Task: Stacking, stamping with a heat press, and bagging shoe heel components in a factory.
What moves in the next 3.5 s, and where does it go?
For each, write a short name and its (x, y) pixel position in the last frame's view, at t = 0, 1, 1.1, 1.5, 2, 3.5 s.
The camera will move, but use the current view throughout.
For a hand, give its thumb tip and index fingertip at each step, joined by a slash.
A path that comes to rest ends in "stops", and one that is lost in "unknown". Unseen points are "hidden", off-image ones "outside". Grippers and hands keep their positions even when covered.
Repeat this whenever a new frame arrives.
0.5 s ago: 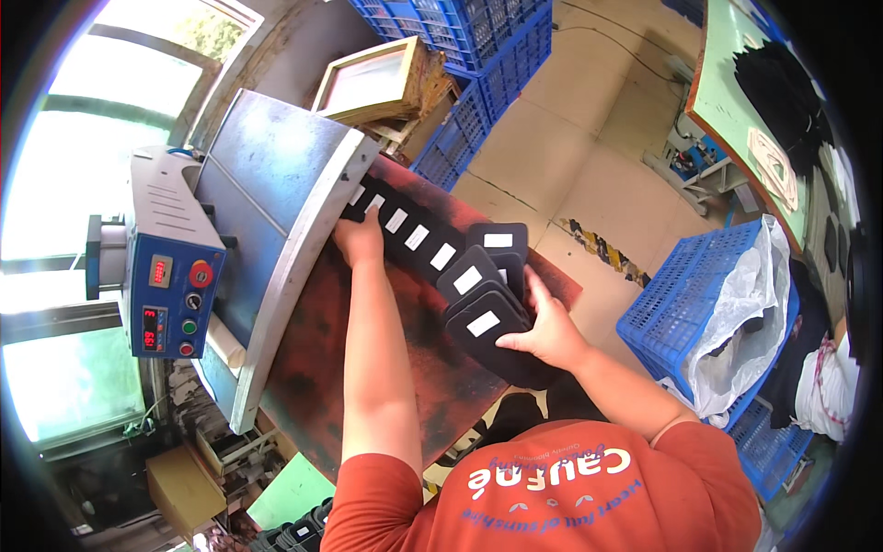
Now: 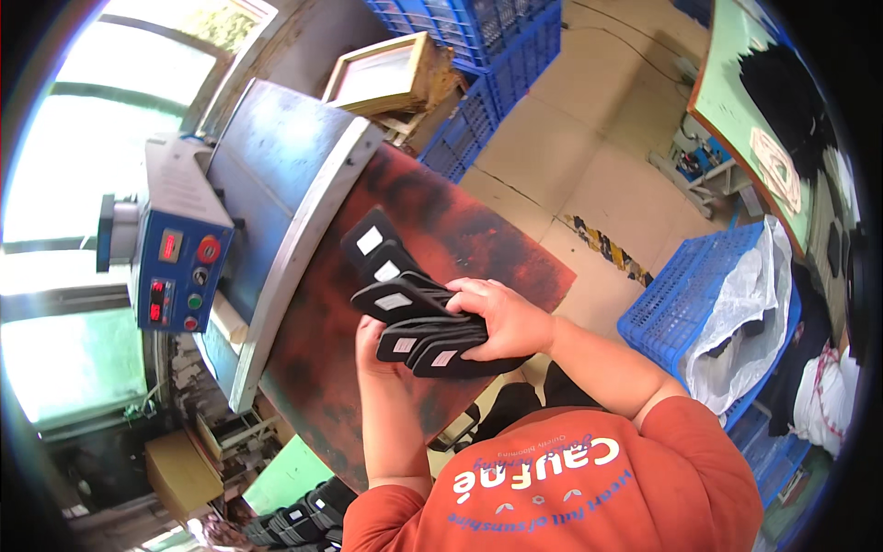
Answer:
stack of black heel pieces with white labels: (435, 331) (410, 351) (407, 352) (429, 336) (434, 351) (394, 431)
single black heel piece with white label: (373, 241) (421, 250) (400, 273) hidden hidden hidden
left hand: (383, 303)/(393, 282) (392, 265)/(387, 249) (368, 299)/(375, 284) (374, 331)/(394, 319) (378, 326)/(409, 315) (390, 512)/(390, 515)
right hand: (469, 353)/(450, 316) (466, 357)/(406, 324) (462, 354)/(402, 328) (495, 355)/(442, 310) (481, 357)/(421, 318) (405, 450)/(385, 410)

